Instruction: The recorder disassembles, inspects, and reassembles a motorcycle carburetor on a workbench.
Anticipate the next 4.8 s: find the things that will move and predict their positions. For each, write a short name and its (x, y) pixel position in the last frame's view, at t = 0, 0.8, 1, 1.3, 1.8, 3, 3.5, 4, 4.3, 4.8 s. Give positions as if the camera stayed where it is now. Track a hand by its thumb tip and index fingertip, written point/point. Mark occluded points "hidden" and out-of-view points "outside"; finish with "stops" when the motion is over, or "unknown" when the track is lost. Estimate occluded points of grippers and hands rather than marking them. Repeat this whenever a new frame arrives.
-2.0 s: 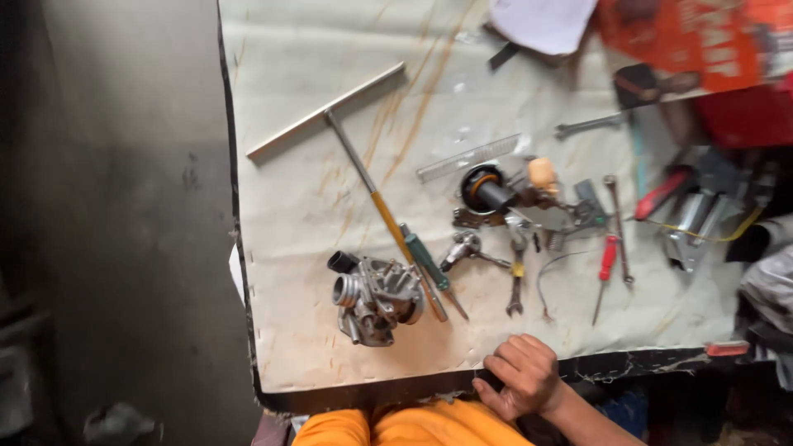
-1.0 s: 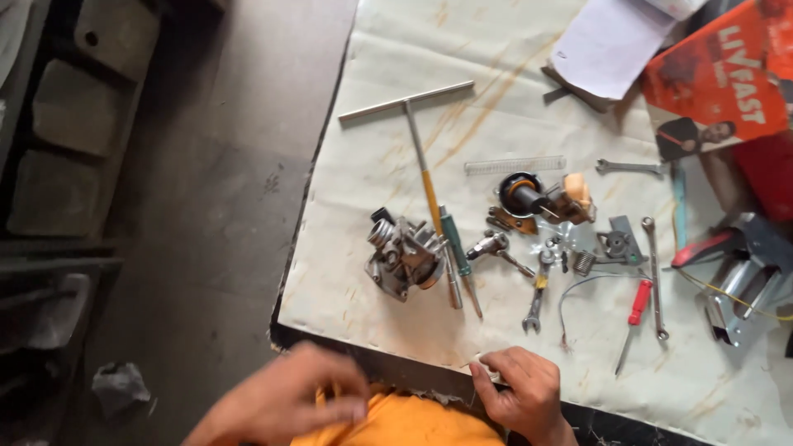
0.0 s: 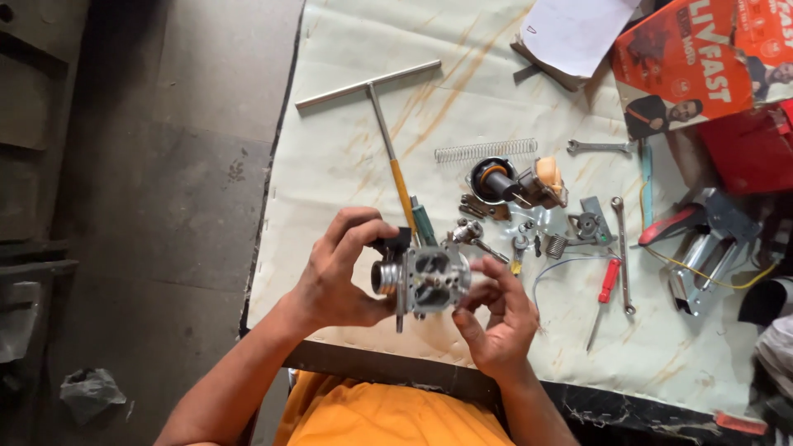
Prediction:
metal carburetor body: (425, 279) (454, 322) (449, 325) (431, 300) (425, 293) (416, 285) (419, 284) (420, 290) stops
red-handled screwdriver: (603, 299) (603, 299) (603, 299) (603, 299) (603, 299) (603, 299) (603, 299) (600, 291) (649, 327) (575, 301)
small brass jet tube: hidden hidden hidden hidden hidden (459, 300) (447, 294) (436, 293) (448, 289) (451, 291)
left hand: (406, 284)/(390, 226) (430, 376)/(449, 259) (428, 361)/(442, 265) (417, 338)/(412, 241) (408, 332)/(405, 234) (407, 327)/(409, 232) (409, 327)/(411, 230) (401, 329)/(398, 227) (412, 328)/(416, 230) (417, 334)/(417, 236)
right hand: (460, 307)/(485, 264) (480, 345)/(505, 302) (470, 359)/(498, 305) (558, 316)/(573, 308) (473, 225)/(474, 217) (463, 300)/(476, 291) (451, 300)/(461, 288) (598, 292)/(617, 298) (639, 337)/(639, 331) (561, 314)/(576, 284)

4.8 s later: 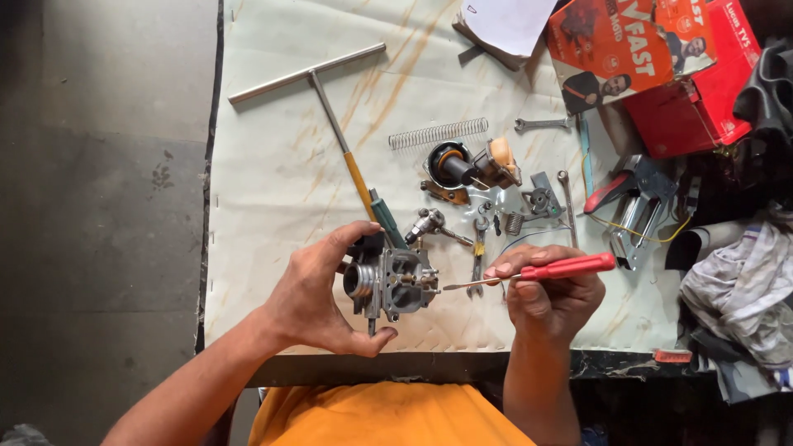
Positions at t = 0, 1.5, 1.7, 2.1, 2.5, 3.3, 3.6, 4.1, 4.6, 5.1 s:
metal carburetor body: (392, 280) (393, 283) (391, 282) (382, 281) (382, 281) (409, 315) (431, 378) (431, 378) (431, 378) (417, 372)
red-handled screwdriver: (535, 273) (525, 291) (525, 297) (514, 305) (510, 284) (459, 245) (454, 267) (464, 345) (469, 348) (409, 283)
left hand: (389, 328)/(377, 228) (387, 330)/(375, 230) (388, 328)/(373, 228) (385, 323)/(369, 239) (380, 324)/(363, 228) (402, 356)/(368, 267) (388, 386)/(358, 267) (486, 370)/(490, 328) (475, 370)/(483, 339) (431, 254)/(411, 248)
right hand: (525, 287)/(535, 256) (504, 311)/(574, 261) (543, 329)/(540, 284) (518, 316)/(535, 292) (541, 306)/(542, 283) (467, 253)/(455, 237) (459, 277)/(447, 260) (447, 360)/(442, 330) (465, 397)/(457, 324) (430, 399)/(431, 378)

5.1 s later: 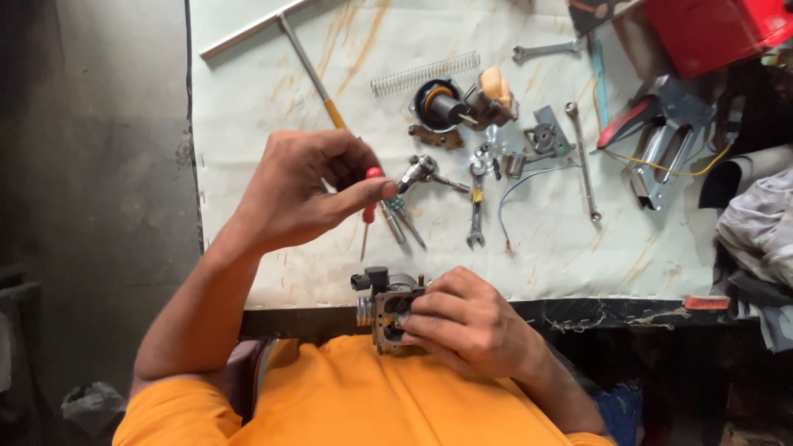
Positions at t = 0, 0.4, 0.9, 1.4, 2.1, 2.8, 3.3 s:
red-handled screwdriver: (368, 214) (361, 217) (364, 237) hidden hidden hidden (347, 256)
small brass jet tube: hidden hidden (474, 266) (463, 247) hidden hidden (441, 242)
thin blue wire: (513, 187) (513, 187) (513, 187) (513, 187) (513, 187) (521, 241) (579, 242)
left hand: (394, 187)/(376, 183) (377, 187)/(368, 188) (390, 214)/(381, 191) (456, 254)/(465, 241) (424, 225)/(415, 211) (475, 247)/(492, 238) (409, 166)/(414, 146)
right hand: (409, 341)/(408, 319) (405, 336)/(413, 314) (485, 280)/(492, 262) (481, 262)/(487, 251) (517, 247)/(515, 244) (488, 236)/(490, 224) (549, 227)/(550, 225)

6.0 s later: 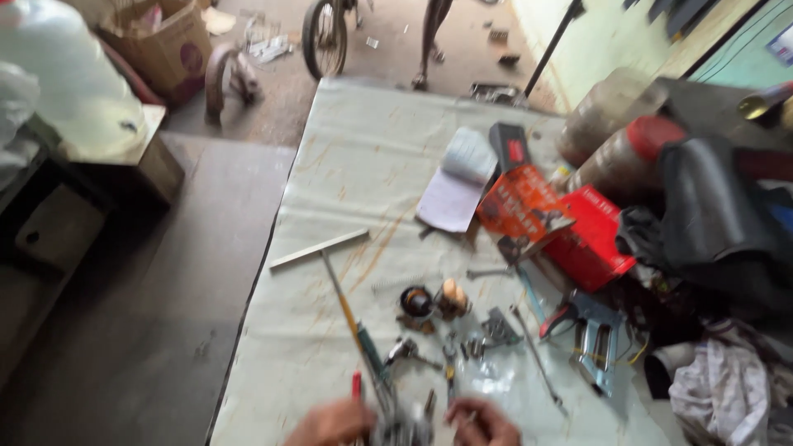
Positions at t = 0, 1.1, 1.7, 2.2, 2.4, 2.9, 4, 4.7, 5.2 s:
metal carburetor body: (399, 432) (398, 309) (382, 295) (381, 293) (379, 293) (376, 294) (379, 299) (379, 302) (370, 288)
thin blue wire: hidden (521, 354) (502, 365) (475, 375) (469, 378) (454, 391) (482, 376) (460, 380) (540, 378)
left hand: (360, 428)/(368, 419) (377, 328)/(387, 315) (369, 325)/(368, 305) (370, 325)/(367, 302) (373, 323)/(366, 301) (370, 323)/(358, 307) (370, 326)/(358, 305) (364, 331)/(361, 306) (382, 322)/(340, 276)
right hand: (460, 418)/(457, 409) (432, 313)/(442, 297) (418, 317)/(431, 308) (400, 318)/(407, 313) (394, 320)/(401, 312) (401, 321)/(403, 321) (428, 298)/(433, 294) (417, 306)/(424, 305) (479, 291)/(483, 280)

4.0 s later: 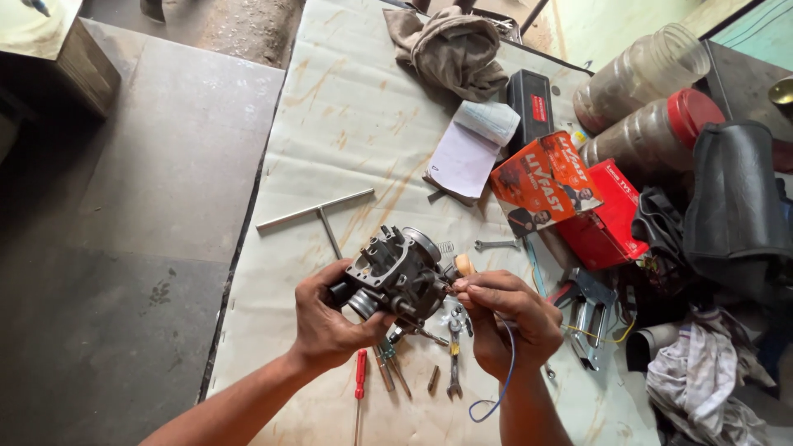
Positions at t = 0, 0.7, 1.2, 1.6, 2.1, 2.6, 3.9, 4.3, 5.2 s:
metal carburetor body: (398, 279) (400, 284) (397, 272) (381, 301) (396, 329) (406, 349) (387, 328) (389, 327) (416, 373)
thin blue wire: (509, 369) (488, 376) (557, 372) (461, 320) (485, 378) (507, 379) (519, 397) (592, 399) (565, 408)
left hand: (392, 313)/(373, 284) (387, 320)/(377, 286) (407, 311)/(361, 256) (412, 328)/(356, 264) (425, 397)/(376, 271) (422, 421)/(399, 280) (419, 377)/(370, 274) (421, 367)/(374, 277) (409, 389)/(409, 426)
right hand: (464, 288)/(475, 288) (454, 298)/(466, 301) (520, 284)/(523, 269) (435, 309)/(445, 233) (461, 318)/(415, 270) (476, 325)/(418, 282) (450, 329)/(441, 341) (514, 309)/(519, 287) (501, 351)/(508, 338)

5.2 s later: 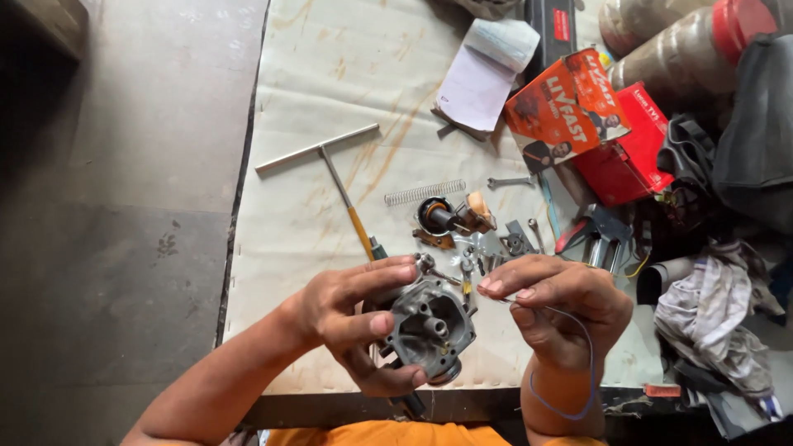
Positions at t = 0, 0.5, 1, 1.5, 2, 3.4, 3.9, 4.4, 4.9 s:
metal carburetor body: (426, 328) (410, 340) (413, 332) (414, 309) (421, 315) (417, 269) (420, 279) (429, 302) (401, 297)
thin blue wire: (590, 365) (592, 374) (561, 393) (624, 385) (563, 392) (571, 325) (571, 329) (654, 316) (584, 292)
left hand: (419, 343)/(419, 382) (412, 333)/(394, 375) (406, 334)/(401, 366) (385, 335)/(395, 261) (412, 347)/(408, 340) (419, 290)/(401, 211) (420, 321)/(417, 217) (424, 348)/(430, 240) (376, 342)/(398, 249)
right hand: (519, 306)/(528, 292) (504, 344)/(508, 330) (468, 342)/(484, 330) (491, 320)/(514, 303) (470, 299)/(491, 295) (518, 278)/(520, 266) (512, 279)/(529, 265) (537, 291)/(559, 270) (520, 251)/(534, 234)

